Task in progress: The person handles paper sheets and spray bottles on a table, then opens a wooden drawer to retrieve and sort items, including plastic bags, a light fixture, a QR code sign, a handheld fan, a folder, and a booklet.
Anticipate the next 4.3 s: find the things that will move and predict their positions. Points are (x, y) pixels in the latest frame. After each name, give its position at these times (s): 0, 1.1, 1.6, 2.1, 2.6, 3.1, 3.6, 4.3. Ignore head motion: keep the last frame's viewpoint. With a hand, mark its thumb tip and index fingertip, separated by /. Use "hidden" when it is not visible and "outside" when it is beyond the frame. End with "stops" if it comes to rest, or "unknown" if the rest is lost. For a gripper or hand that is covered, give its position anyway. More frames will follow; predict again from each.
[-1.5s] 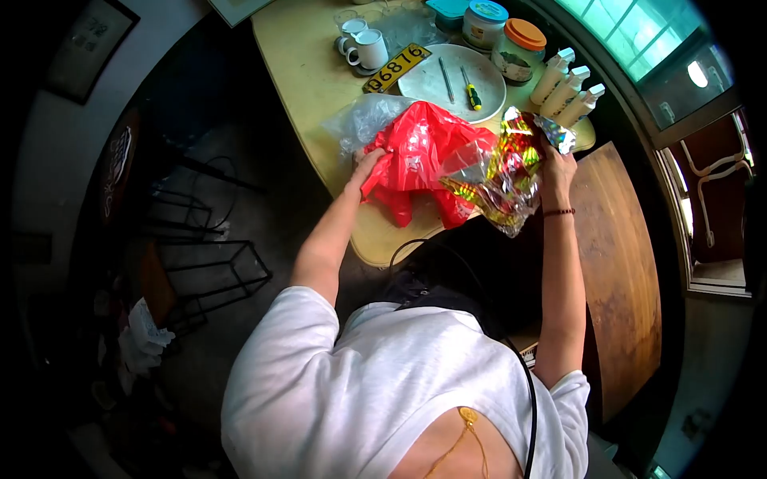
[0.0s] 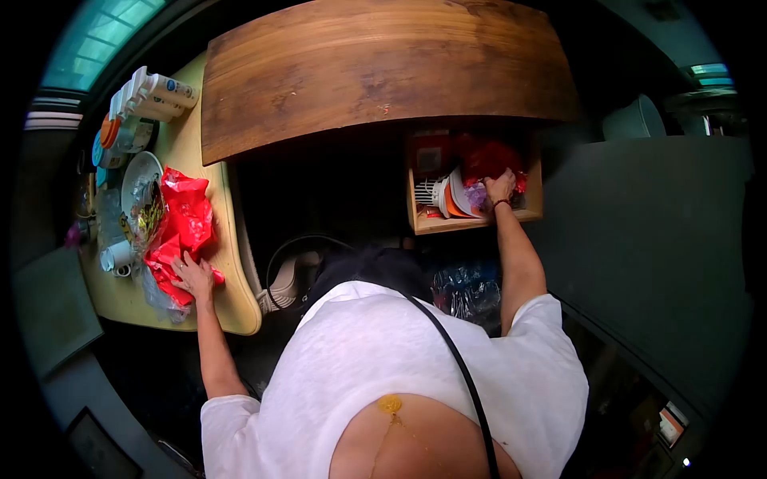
torn red plastic bag: (491, 162) (531, 164) (554, 168) (397, 145) (248, 174) (210, 197) (166, 234) (138, 297)
left hand: (202, 264)/(184, 252) (296, 204)/(295, 200) (441, 190)/(438, 170) (347, 178)/(357, 148) (203, 227)/(211, 216) (203, 226)/(214, 203) (187, 249)/(184, 237) (145, 302)/(149, 288)
right hand: (490, 177)/(506, 168) (542, 178)/(542, 168) (576, 186)/(575, 161) (444, 143)/(426, 131) (276, 146)/(259, 146) (221, 200)/(224, 180) (157, 243)/(159, 220) (156, 306)/(140, 298)

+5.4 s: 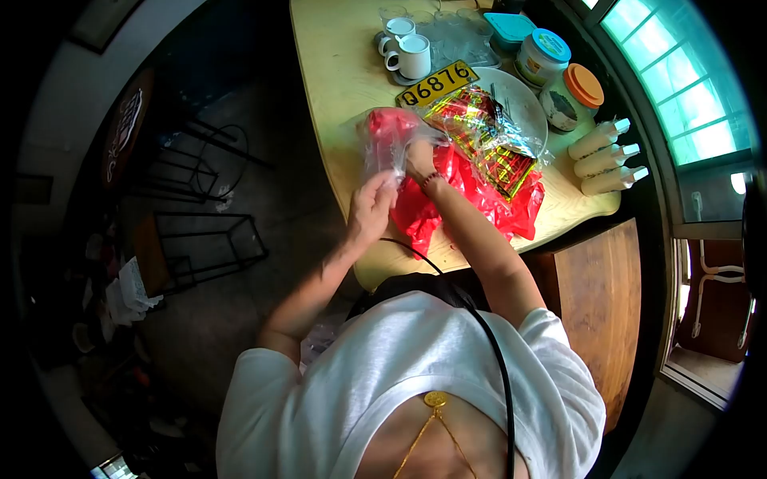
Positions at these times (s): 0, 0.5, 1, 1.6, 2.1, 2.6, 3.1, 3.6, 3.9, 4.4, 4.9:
red plastic bag: (467, 204) (460, 203) (476, 205) (452, 156) (514, 134) (531, 146) (435, 174) (483, 129) (496, 159) (386, 146) (359, 142)
torn red plastic bag: (389, 129) (384, 135) (402, 166) (402, 166) (402, 166) (402, 166) (402, 166) (402, 166) (378, 143) hidden hidden
translucent plastic bag: (387, 144) (388, 138) (404, 157) (404, 157) (404, 157) (404, 157) (404, 157) (388, 153) (380, 148) (390, 144) (384, 139)
left hand: (393, 182)/(400, 173) (372, 175)/(358, 164) (447, 176)/(459, 162) (424, 65)/(435, 73) (514, 178)/(513, 159) (509, 181)/(500, 129) (448, 162)/(467, 145) (404, 166)/(391, 148) (390, 179)/(369, 164) (395, 165)/(393, 150) (392, 163)/(389, 148)
right hand: (393, 147)/(398, 144) (435, 202)/(448, 175) (505, 188)/(496, 181) (541, 238)/(553, 191) (517, 157)/(519, 141) (541, 150)/(538, 138) (457, 212)/(490, 143) (485, 164)/(475, 150) (513, 181)/(505, 166) (370, 149)/(366, 141) (337, 141)/(338, 135)

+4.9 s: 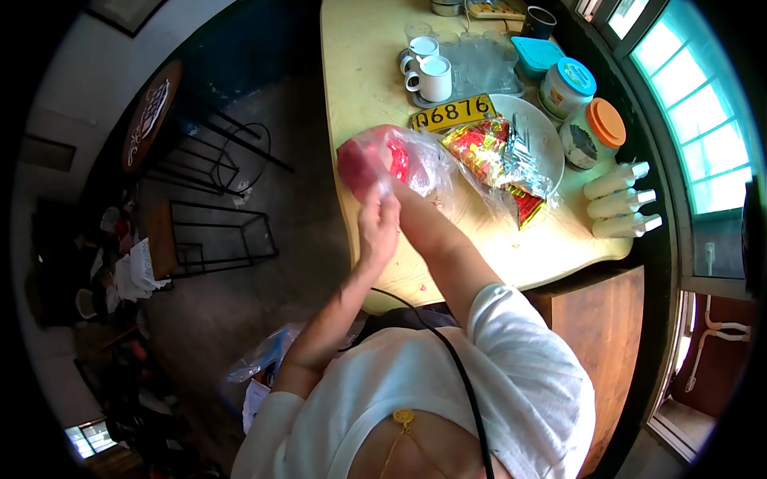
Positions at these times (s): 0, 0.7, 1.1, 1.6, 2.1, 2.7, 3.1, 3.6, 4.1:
red and gold foil sheet: (497, 163) (495, 163) (521, 189) (584, 320) (577, 323) (557, 355) (565, 402) (560, 376) (554, 356)
clear cellophane wrapper: (489, 186) (486, 191) (480, 221) (539, 361) (537, 376) (542, 431) (541, 466) (546, 445) (552, 439)
left hand: (391, 197)/(390, 181) (396, 199)/(387, 180) (364, 243)/(354, 225) (479, 302)/(482, 281) (547, 281)/(529, 270) (523, 294)/(516, 258) (565, 375)/(585, 361) (590, 354)/(586, 352) (593, 348)/(582, 349)
right hand: (348, 161)/(350, 154) (532, 195)/(546, 189) (572, 201)/(573, 194) (617, 359)/(619, 354) (594, 361)/(593, 360) (593, 392)/(597, 385) (593, 401)/(599, 393) (591, 409)/(596, 405) (594, 375)/(590, 375)

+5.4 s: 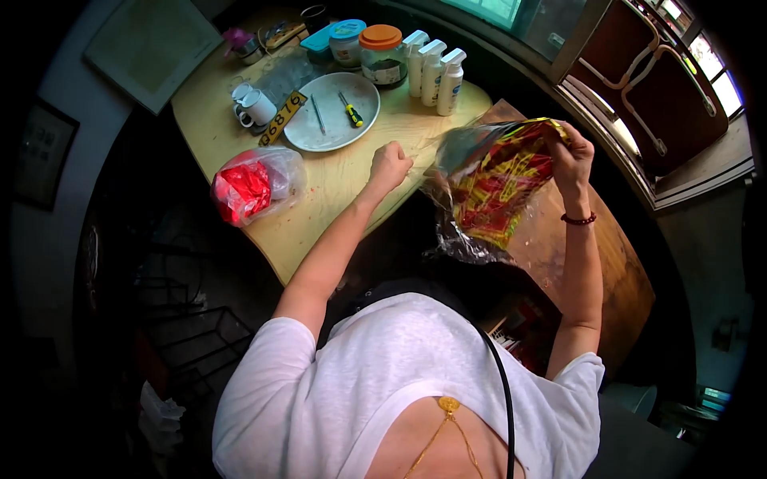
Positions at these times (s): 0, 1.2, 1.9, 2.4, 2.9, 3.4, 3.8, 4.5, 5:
red plastic bag: (243, 187) (243, 187) (243, 187) (237, 188) (234, 196) (255, 190) (257, 178) (236, 166) (238, 169)
translucent plastic bag: (258, 184) (258, 184) (258, 184) (253, 180) (253, 179) (261, 184) (270, 175) (248, 165) (248, 170)
red and gold foil sheet: (501, 177) (518, 182) stops
clear cellophane wrapper: (461, 234) (353, 220) (291, 206) (251, 181) hidden hidden hidden hidden hidden
left hand: (407, 157)/(399, 158) (323, 185)/(325, 183) (283, 209)/(288, 200) (233, 209)/(210, 215) (232, 207)/(230, 206) (217, 204)/(200, 192) (261, 192)/(243, 174) (223, 191)/(220, 177) (406, 175)/(413, 159)
right hand: (546, 131)/(542, 125) (380, 195)/(375, 178) (300, 219)/(304, 187) (253, 187)/(250, 182) (233, 191)/(232, 186) (237, 198)/(233, 190) (280, 195)/(279, 188) (562, 216)/(569, 216) (566, 178)/(569, 178)

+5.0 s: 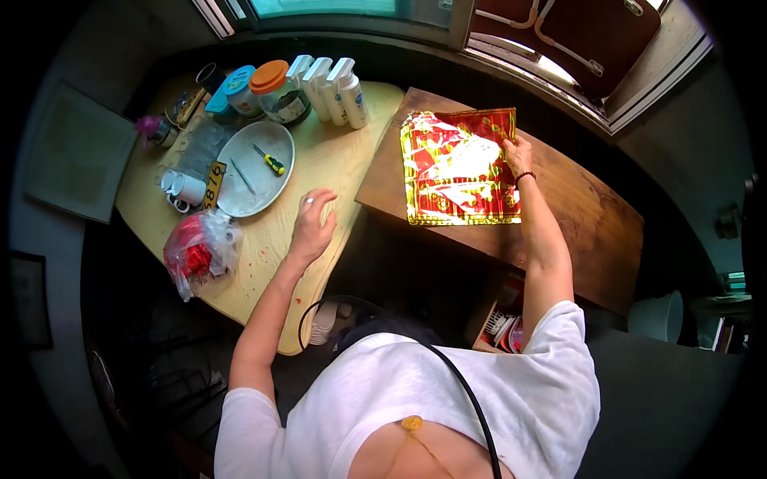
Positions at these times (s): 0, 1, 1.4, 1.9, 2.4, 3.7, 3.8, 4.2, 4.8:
red and gold foil sheet: (461, 166) (420, 176) (394, 200) (420, 201) (400, 234) (313, 230) (291, 286) (227, 289) (323, 317)
left hand: (331, 215)/(331, 197) (445, 117)/(453, 119) (346, 163)/(354, 165) (356, 201)/(365, 191) (308, 215)/(313, 214) (316, 251)/(321, 245) (295, 305)/(299, 299) (210, 305)/(211, 295) (300, 289)/(299, 279)
right hand: (505, 141)/(508, 139) (478, 205)/(471, 184) (444, 195)/(440, 196) (474, 208)/(468, 207) (476, 208)/(470, 204) (371, 256)/(366, 252) (382, 261)/(378, 258) (377, 248)/(374, 247) (308, 289)/(297, 264)

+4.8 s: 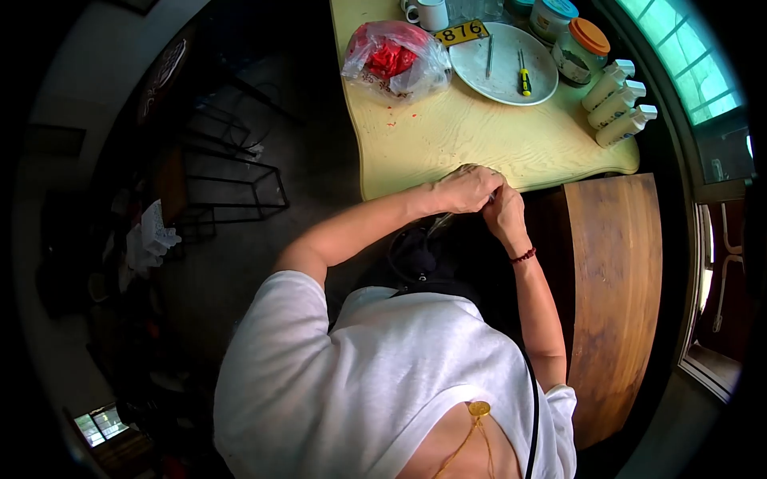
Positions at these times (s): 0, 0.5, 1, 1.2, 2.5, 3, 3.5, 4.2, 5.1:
red plastic bag: (387, 57) (389, 50) (383, 43) (385, 49) (385, 49) (385, 49) (385, 49) (387, 39) (391, 33)
translucent plastic bag: (397, 62) (397, 54) (390, 51) (391, 56) (391, 56) (391, 56) (391, 56) (393, 45) (397, 41)
red and gold foil sheet: (446, 222) (565, 155) (311, 161) (498, 132) (438, 139) (442, 134) (474, 200) (455, 131) (333, 145)
left hand: (484, 192)/(491, 185) (407, 95)/(420, 89) (385, 68)/(397, 64) (337, 71)/(345, 65) (435, 117)/(430, 106) (439, 125)/(438, 107) (477, 216)/(478, 216) (397, 80)/(412, 75) (405, 76)/(419, 74)
right hand: (480, 197)/(495, 172) (583, 154)/(585, 159) (340, 147)/(331, 135) (508, 131)/(514, 116) (492, 282)/(485, 284) (487, 375)/(483, 372) (443, 247)/(485, 222) (445, 151)/(452, 156) (373, 161)/(370, 152)

